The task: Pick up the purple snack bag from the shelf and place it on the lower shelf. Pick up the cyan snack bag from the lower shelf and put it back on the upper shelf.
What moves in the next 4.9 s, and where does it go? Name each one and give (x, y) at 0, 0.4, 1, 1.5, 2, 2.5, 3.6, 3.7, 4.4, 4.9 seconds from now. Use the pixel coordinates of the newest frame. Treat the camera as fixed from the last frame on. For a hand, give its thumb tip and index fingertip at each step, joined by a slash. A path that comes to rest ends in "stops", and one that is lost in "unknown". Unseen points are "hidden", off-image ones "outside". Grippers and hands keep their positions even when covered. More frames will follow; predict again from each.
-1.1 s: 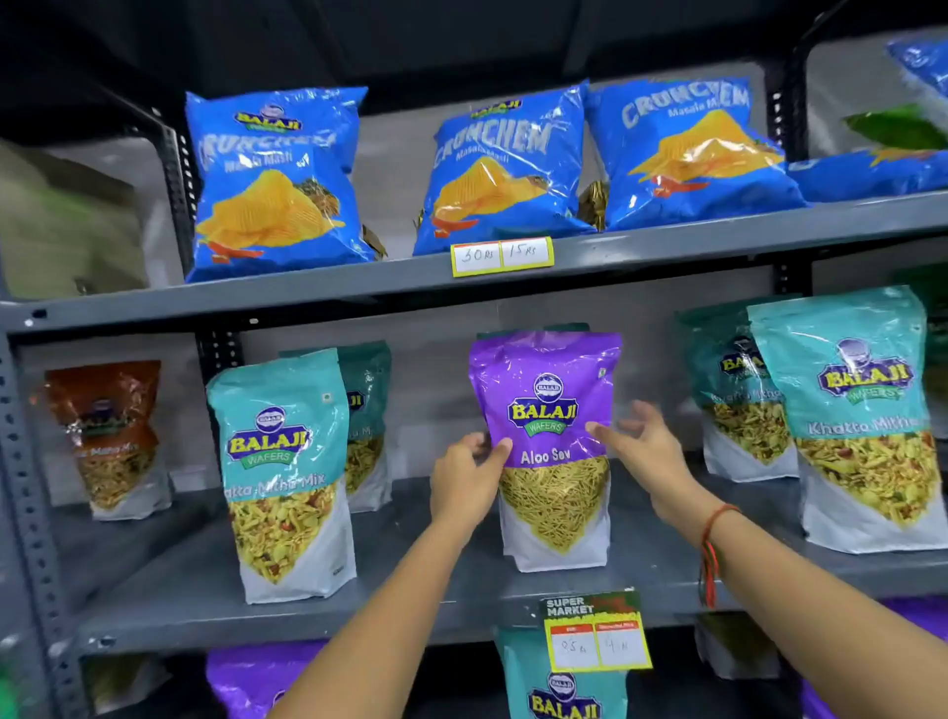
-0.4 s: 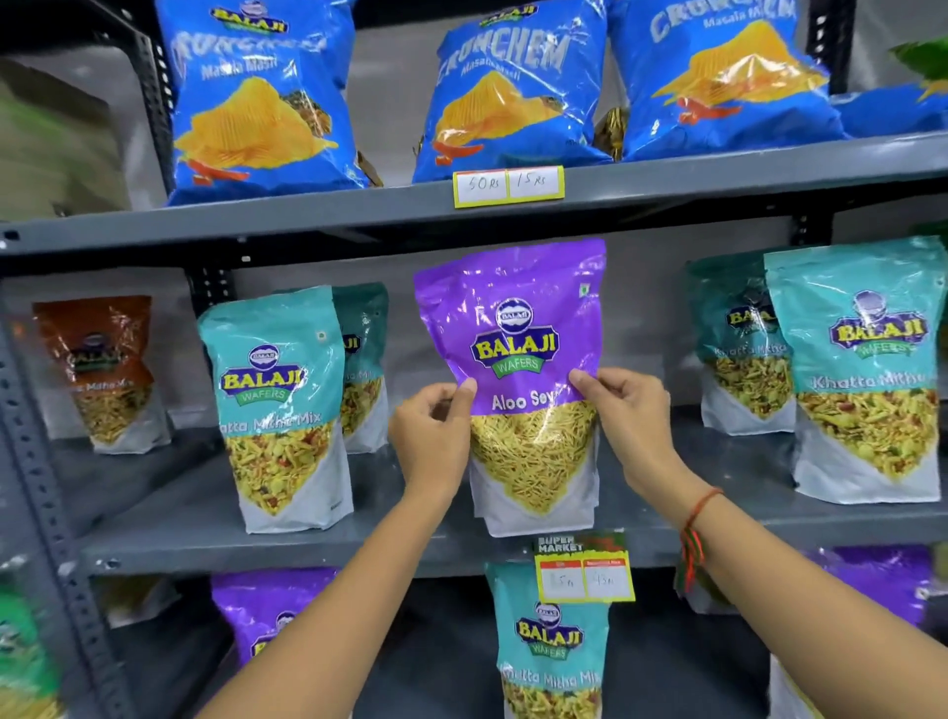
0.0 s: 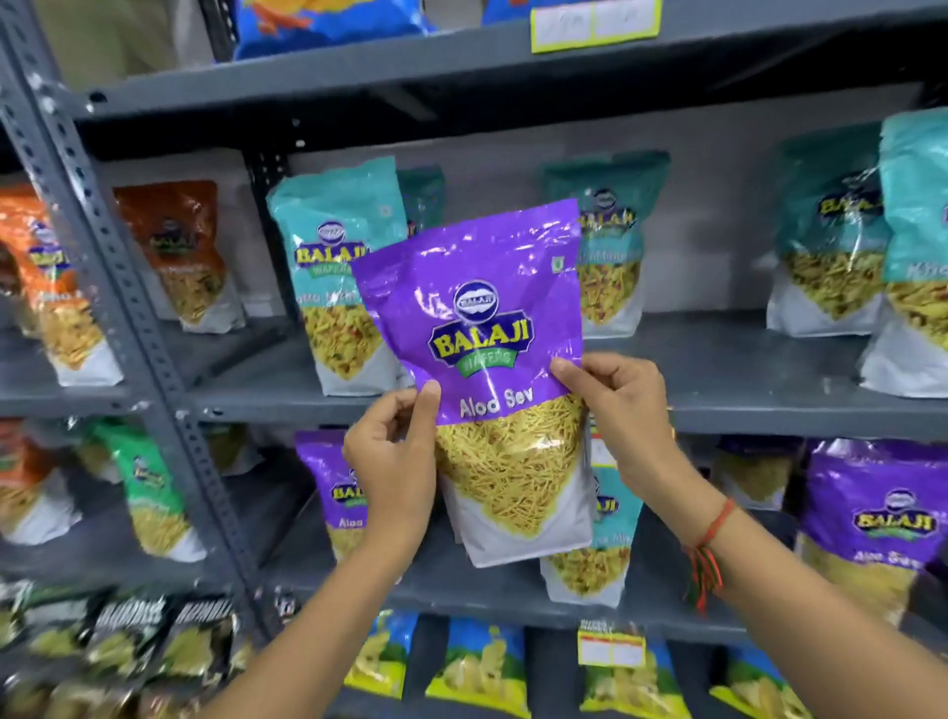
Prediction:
purple Aloo Sev snack bag: (492, 383) (454, 498) (460, 476) (483, 456) stops
cyan Khatta Mitha snack bag: (604, 526) (604, 526) (604, 526) (604, 526) (588, 513) (604, 570) (577, 275) (575, 278) (574, 283) (617, 276)
left hand: (430, 389)/(436, 416) (412, 524)/(412, 548) (427, 515)/(430, 530) (454, 512)/(449, 507) (553, 500)/(549, 505) (555, 556)/(558, 565) (525, 242)/(520, 252) (525, 245)/(522, 251) (559, 390)/(541, 338) (606, 380)/(579, 330)
right hand: (555, 366)/(545, 373) (500, 507)/(528, 536) (495, 512)/(500, 531) (531, 527)/(531, 526) (622, 520)/(623, 523) (648, 567)/(665, 609) (628, 253)/(629, 268) (628, 254)/(628, 272) (594, 389)/(599, 338) (638, 386)/(638, 330)

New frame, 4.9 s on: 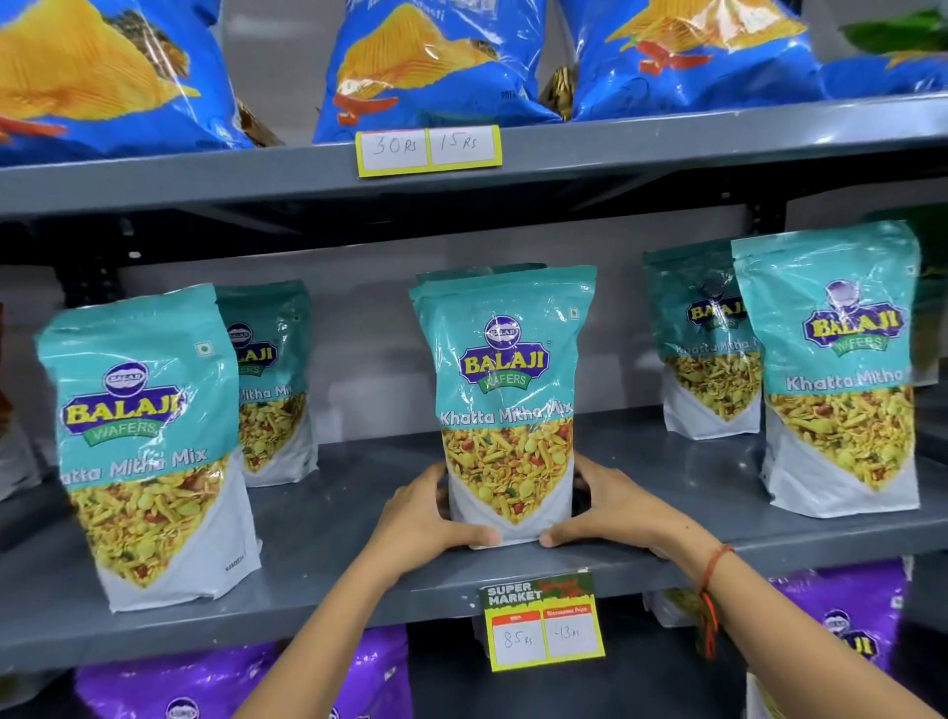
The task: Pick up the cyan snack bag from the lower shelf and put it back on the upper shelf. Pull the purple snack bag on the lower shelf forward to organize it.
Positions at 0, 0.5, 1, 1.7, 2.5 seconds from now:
purple Aloo Sev snack bag: (367, 685) (367, 685) (367, 685) outside (488, 702)
left hand: (503, 544)/(470, 470) (432, 510)/(388, 464) outside outside outside
right hand: (543, 545)/(535, 464) (533, 492)/(588, 437) outside outside outside

